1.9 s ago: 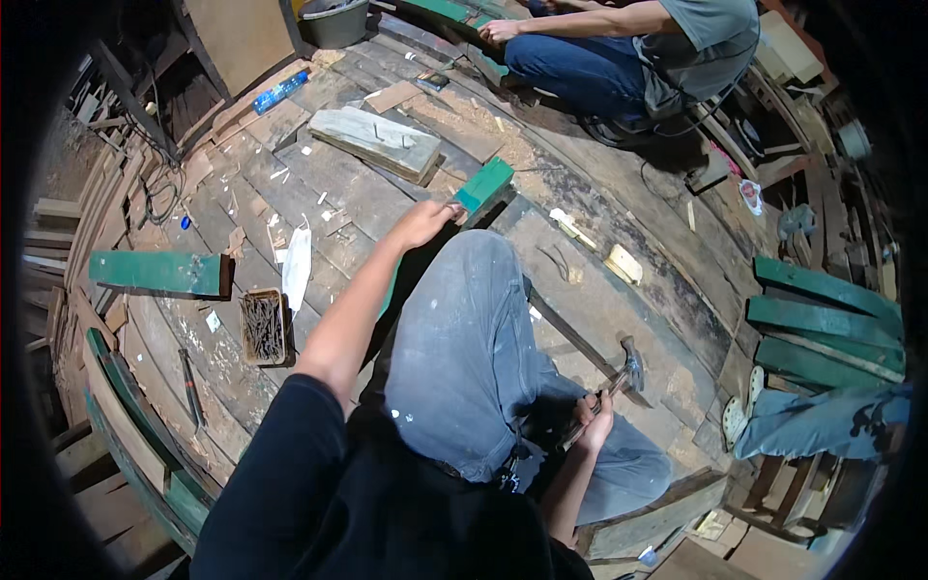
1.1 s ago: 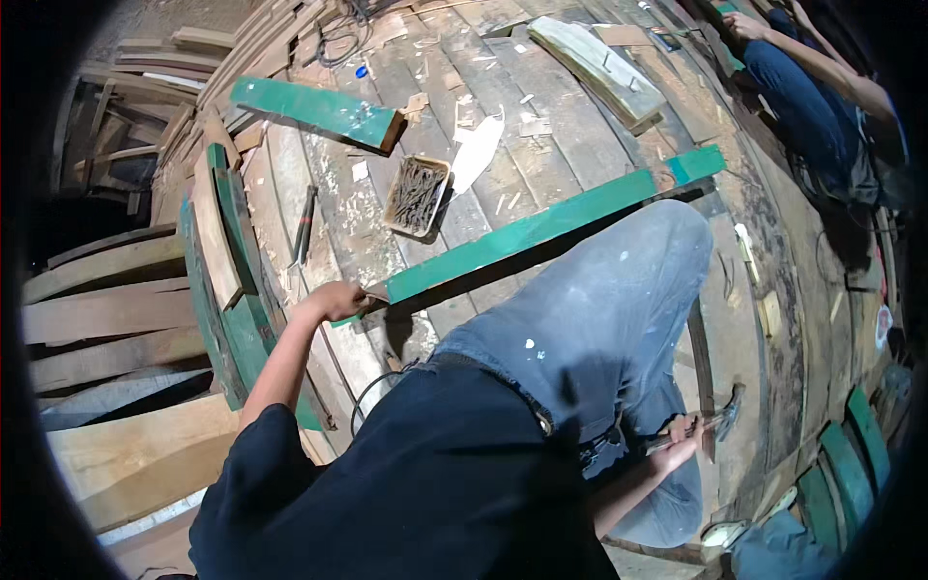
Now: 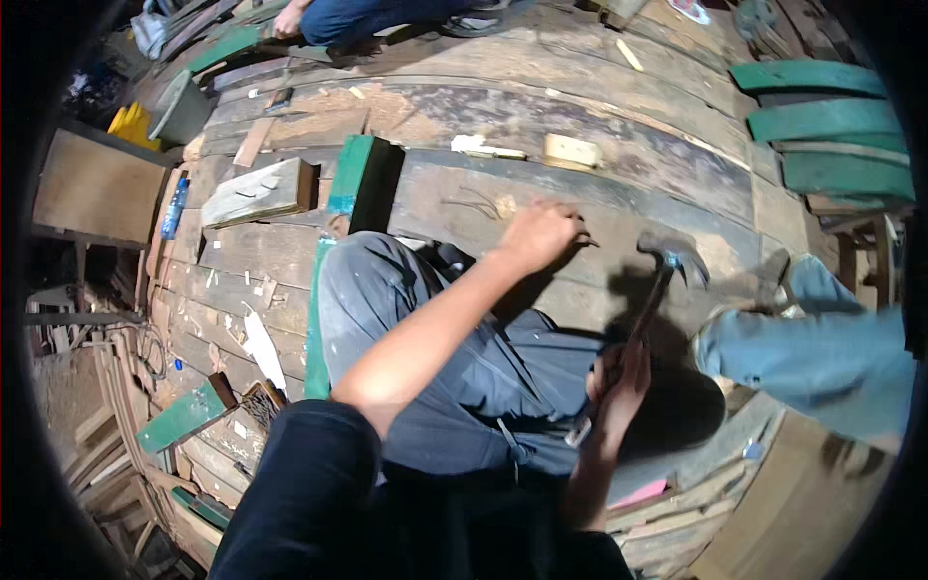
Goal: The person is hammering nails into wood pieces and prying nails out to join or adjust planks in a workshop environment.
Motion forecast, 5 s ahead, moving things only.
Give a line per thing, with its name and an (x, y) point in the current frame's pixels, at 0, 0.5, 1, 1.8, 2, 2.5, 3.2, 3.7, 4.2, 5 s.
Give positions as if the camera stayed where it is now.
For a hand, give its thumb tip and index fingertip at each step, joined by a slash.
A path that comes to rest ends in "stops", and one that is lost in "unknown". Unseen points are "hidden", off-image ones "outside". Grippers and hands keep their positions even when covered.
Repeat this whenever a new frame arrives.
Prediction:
claw hammer: (648, 309) (629, 300) (617, 289) (606, 287) (606, 289) (616, 289) (601, 286) (619, 287) (633, 290) (620, 292)
right hand: (639, 342)/(622, 351) (619, 339)/(621, 320) (596, 336)/(614, 310) (589, 342)/(617, 310) (587, 338)/(616, 305) (592, 343)/(623, 308) (583, 334)/(611, 301) (592, 343)/(624, 309) (602, 340)/(635, 312) (597, 338)/(624, 308)

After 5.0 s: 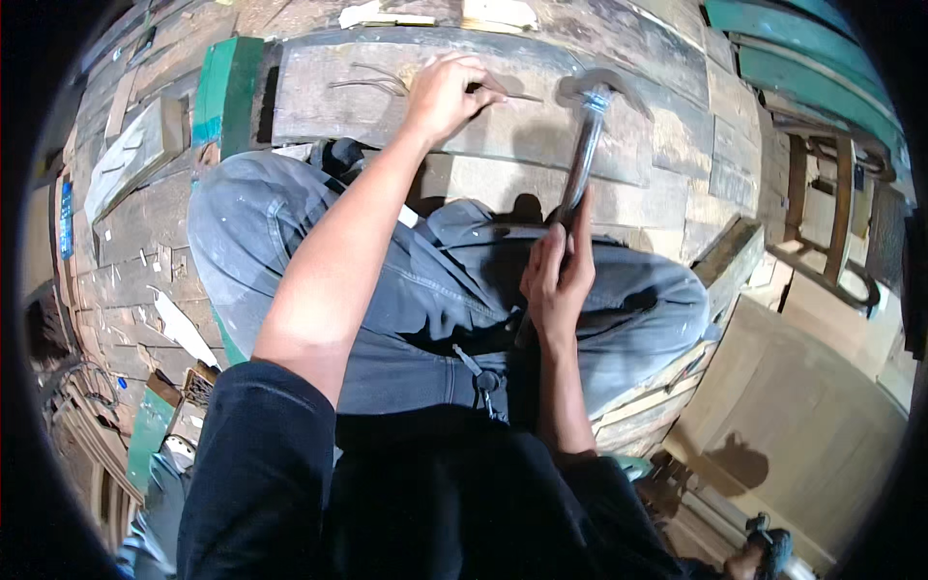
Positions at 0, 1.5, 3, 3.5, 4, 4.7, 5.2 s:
claw hammer: (579, 171) (594, 166) (560, 163) (570, 151) (558, 151) (585, 151) (565, 152)
right hand: (554, 229)/(583, 190) (553, 224)/(582, 186) (542, 216)/(570, 178) (544, 220)/(577, 176) (537, 207)/(573, 168) (554, 217)/(593, 178) (547, 219)/(574, 177)

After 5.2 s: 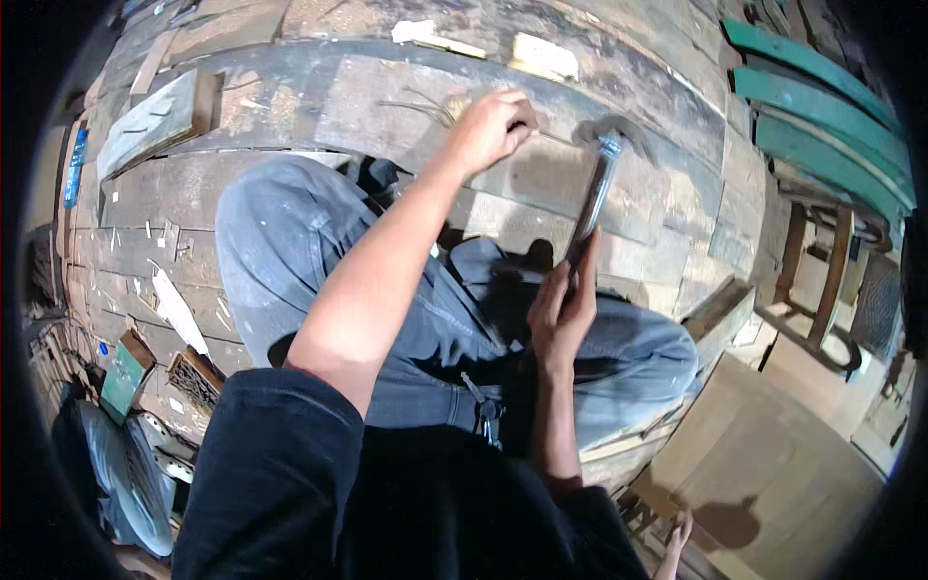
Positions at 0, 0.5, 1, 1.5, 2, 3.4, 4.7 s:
claw hammer: (592, 209) (582, 207) (602, 215) (626, 222) (583, 211) (584, 213) (598, 218)
long rusty nail: (547, 136) (552, 132) (564, 137) (566, 137) (551, 134) (547, 138) (566, 141)
right hand: (565, 269)/(595, 233) (558, 264)/(590, 229) (567, 269)/(599, 236) (589, 271)/(624, 240) (561, 260)/(593, 227) (561, 266)/(594, 224) (575, 263)/(614, 232)

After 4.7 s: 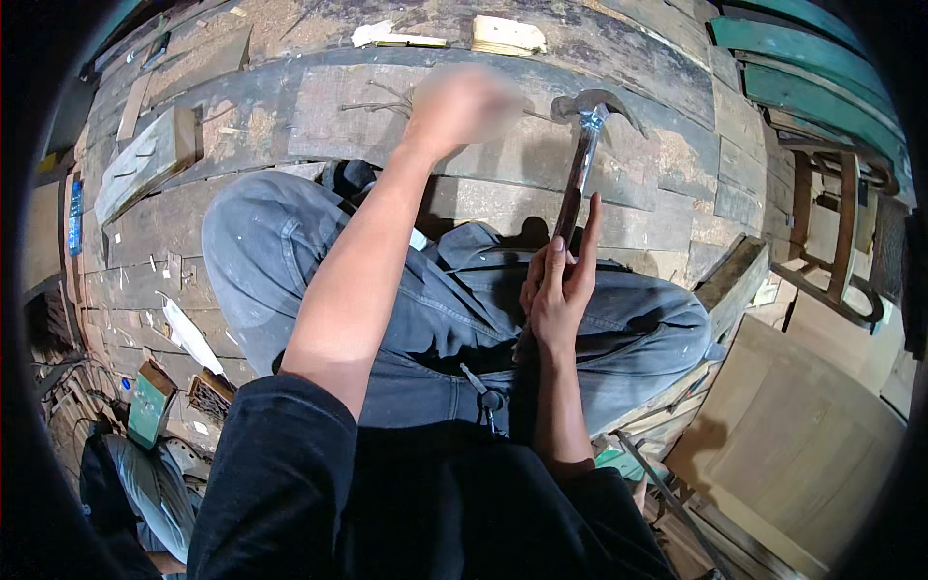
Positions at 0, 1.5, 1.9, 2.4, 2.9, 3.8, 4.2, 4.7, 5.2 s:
claw hammer: (574, 186) (570, 173) (554, 175) (596, 184) (648, 189) (598, 178) (574, 180) (547, 176) (580, 180)
long rusty nail: (534, 115) (524, 111) (513, 109) (529, 123) (528, 117) (531, 116) (527, 111) (516, 110) (523, 116)
right hand: (556, 235)/(595, 198) (548, 243)/(576, 194) (543, 238)/(564, 187) (569, 248)/(599, 204) (605, 254)/(653, 215) (570, 245)/(608, 197) (552, 243)/(580, 196) (542, 237)/(564, 184) (556, 242)/(584, 197)

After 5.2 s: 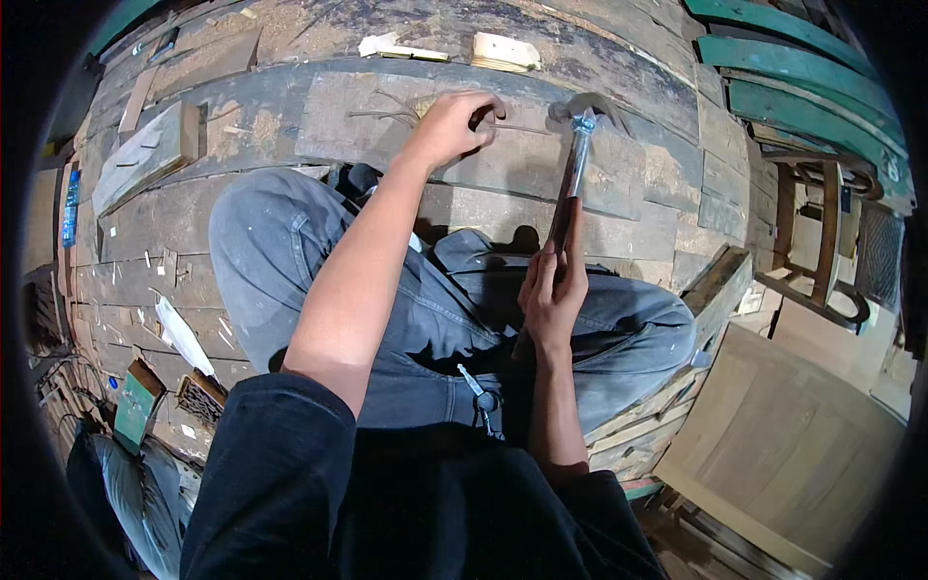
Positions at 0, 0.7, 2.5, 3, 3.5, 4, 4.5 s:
claw hammer: (571, 188) (587, 184) (572, 183) (579, 183) (569, 205) (572, 200) (580, 214)
long rusty nail: (518, 129) (523, 128) (525, 126) (517, 117) (126, 238) (188, 389) hidden
left hand: (496, 130)/(499, 110) (494, 130)/(496, 120) (493, 132)/(492, 118) (495, 127)/(501, 104) (118, 257)/(107, 245) (184, 382)/(174, 377) (236, 309)/(227, 283)
right hand: (548, 246)/(574, 205) (561, 246)/(593, 201) (546, 244)/(578, 196) (560, 234)/(583, 198) (571, 226)/(584, 193) (574, 224)/(587, 191) (574, 225)/(584, 199)

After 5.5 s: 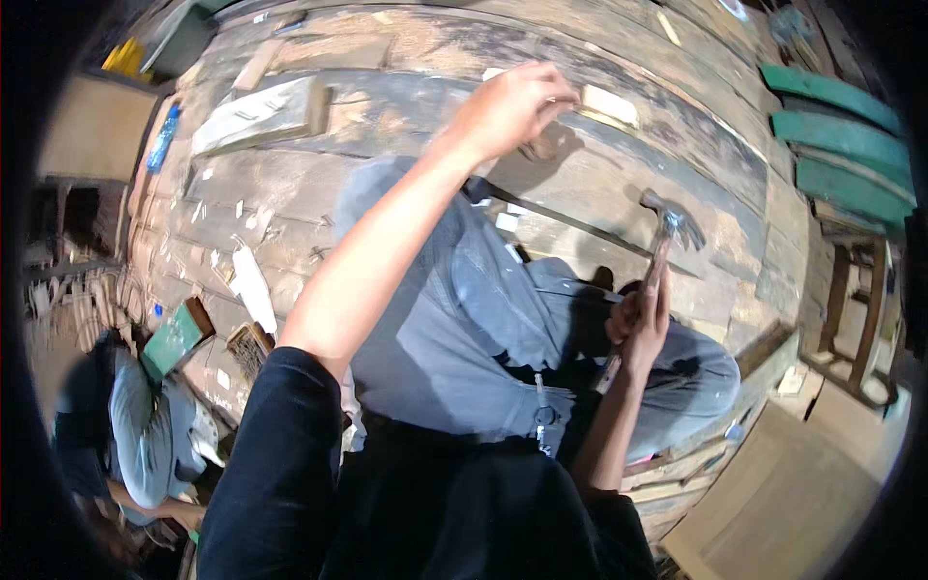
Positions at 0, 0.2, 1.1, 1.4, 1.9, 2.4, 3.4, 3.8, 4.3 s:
claw hammer: (651, 273) (681, 268) (658, 240) (661, 239) (664, 248) (652, 242) (659, 254) (676, 247) (668, 247)
long rusty nail: (583, 106) (637, 183) (631, 181) (632, 180) (627, 185) (627, 180) (627, 189) (637, 180) (629, 184)
left hand: (563, 110)/(571, 97) (614, 172)/(617, 165) stops
right hand: (655, 288)/(666, 264) (666, 292)/(675, 274) (631, 284)/(666, 258) (629, 283)/(665, 258) (636, 287)/(666, 262) (626, 286)/(654, 261) (629, 296)/(661, 271) (642, 288)/(677, 264) (633, 291)/(668, 267)

